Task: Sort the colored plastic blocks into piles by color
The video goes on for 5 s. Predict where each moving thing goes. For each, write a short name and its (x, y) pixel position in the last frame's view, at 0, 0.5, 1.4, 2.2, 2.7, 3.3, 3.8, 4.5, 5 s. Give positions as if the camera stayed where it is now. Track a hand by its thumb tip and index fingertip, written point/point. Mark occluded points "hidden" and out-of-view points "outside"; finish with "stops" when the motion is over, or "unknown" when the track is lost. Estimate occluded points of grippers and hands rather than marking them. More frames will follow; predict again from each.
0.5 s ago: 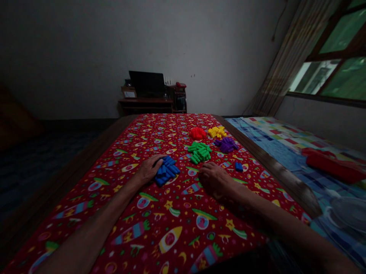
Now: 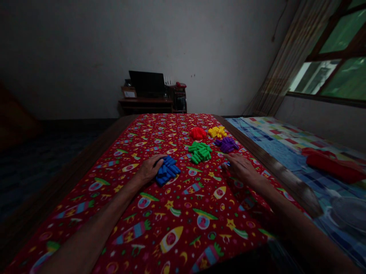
left hand: (164, 160)/(168, 158) (163, 160)/(167, 158) (162, 159)/(166, 158) (163, 160)/(166, 158) (170, 168)/(174, 161) (171, 169)/(175, 164) (170, 169)/(173, 161) stops
right hand: (227, 167)/(224, 158) (226, 166)/(218, 159) (165, 183)/(162, 176) (223, 152)/(220, 155) (180, 184)/(174, 173) (204, 160)/(201, 157) (207, 154)/(207, 157) (212, 155)/(205, 156) (220, 151)/(219, 155)

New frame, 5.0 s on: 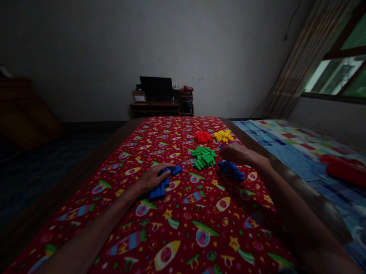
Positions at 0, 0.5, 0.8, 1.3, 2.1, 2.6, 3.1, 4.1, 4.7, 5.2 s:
bunch of blue plastic blocks: (162, 183) (165, 190) (164, 190) (172, 184) (169, 189) (185, 176) (186, 171) (179, 172) (224, 177) (229, 173)
left hand: (171, 172)/(174, 167) (177, 178)/(181, 166) (175, 171)/(178, 166) (178, 164)/(181, 156) (168, 199)/(179, 184) (188, 184)/(188, 161) (186, 180)/(186, 167) (181, 179)/(181, 167) (186, 181)/(189, 182) (184, 183)/(189, 184)
right hand: (225, 157)/(223, 161) (188, 184)/(182, 180) (220, 168)/(216, 167) (185, 180)/(179, 169) (230, 160)/(232, 162) (190, 180)/(183, 170) (192, 172)/(189, 169) (233, 159)/(230, 160) (216, 167)/(219, 170) (219, 151)/(221, 155)

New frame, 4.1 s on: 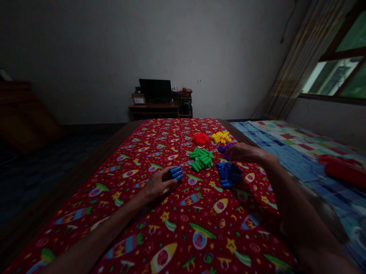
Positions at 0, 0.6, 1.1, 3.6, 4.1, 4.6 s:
bunch of blue plastic blocks: (177, 174) (221, 178) (227, 175) stops
left hand: (178, 181)/(179, 169) (183, 183)/(187, 184) (182, 185)/(187, 186) (122, 164)/(121, 157) stops
right hand: (230, 160)/(228, 162) (213, 169)/(217, 172) (216, 153)/(219, 157) unknown

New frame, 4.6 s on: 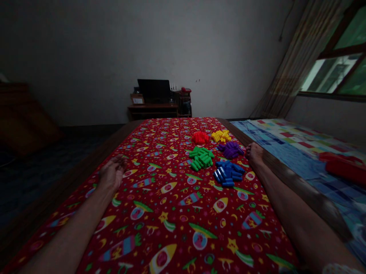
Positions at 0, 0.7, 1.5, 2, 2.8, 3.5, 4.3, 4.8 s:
bunch of purple plastic blocks: (231, 150) (231, 150) (231, 150) (231, 150) (221, 154) (212, 159) stops
bunch of yellow plastic blocks: (221, 136) (221, 136) (221, 136) (221, 136) (221, 136) (216, 138) (195, 143) (195, 143)
bunch of red plastic blocks: (201, 138) (201, 138) (201, 138) (201, 138) (201, 138) (201, 138) (170, 148) (169, 147)
left hand: (122, 165)/(120, 157) (123, 164)/(120, 158) (122, 166)/(119, 159) (121, 166)/(119, 160) (123, 166)/(119, 162) (122, 165)/(121, 160) (123, 164)/(121, 160) (166, 166)/(171, 156)

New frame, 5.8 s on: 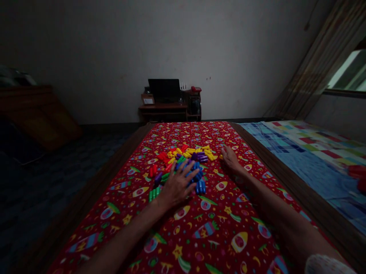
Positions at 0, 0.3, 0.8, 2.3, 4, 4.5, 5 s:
pile of multicolored plastic blocks: (181, 169) (176, 170) (165, 174) (164, 189) (165, 187) (172, 184) (176, 185)
left hand: (195, 184)/(199, 171) (207, 185)/(207, 179) (162, 176)/(166, 167) (162, 158)/(166, 153) (143, 175)/(139, 165) (160, 153)/(170, 150) (162, 200)/(151, 179)
right hand: (219, 149)/(218, 145) (197, 145)/(194, 147) (167, 144)/(162, 150) (166, 185)/(160, 166) (154, 154)/(160, 163) (190, 149)/(185, 154) (159, 149)/(161, 154)

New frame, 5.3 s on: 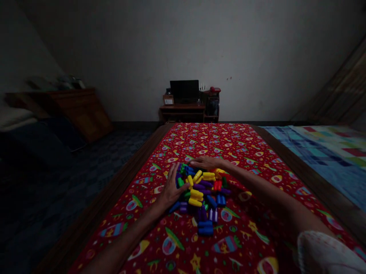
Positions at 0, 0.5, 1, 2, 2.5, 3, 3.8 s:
pile of multicolored plastic blocks: (200, 192) (211, 194) (222, 200) (220, 185) (222, 184) (220, 188) (220, 188)
yellow plastic block: hidden hidden hidden hidden hidden (231, 164) (253, 152)
left hand: (191, 184)/(181, 163) (194, 161)/(196, 157) (209, 202)/(212, 177) (201, 191)/(196, 173) (202, 157)/(205, 152) (195, 156)/(201, 154) (187, 161)/(190, 159)
right hand: (190, 165)/(189, 169) (228, 157)/(221, 161) (251, 196)/(241, 176) (246, 173)/(240, 165) (242, 151)/(233, 148) (236, 150)/(228, 152) (258, 153)/(254, 155)

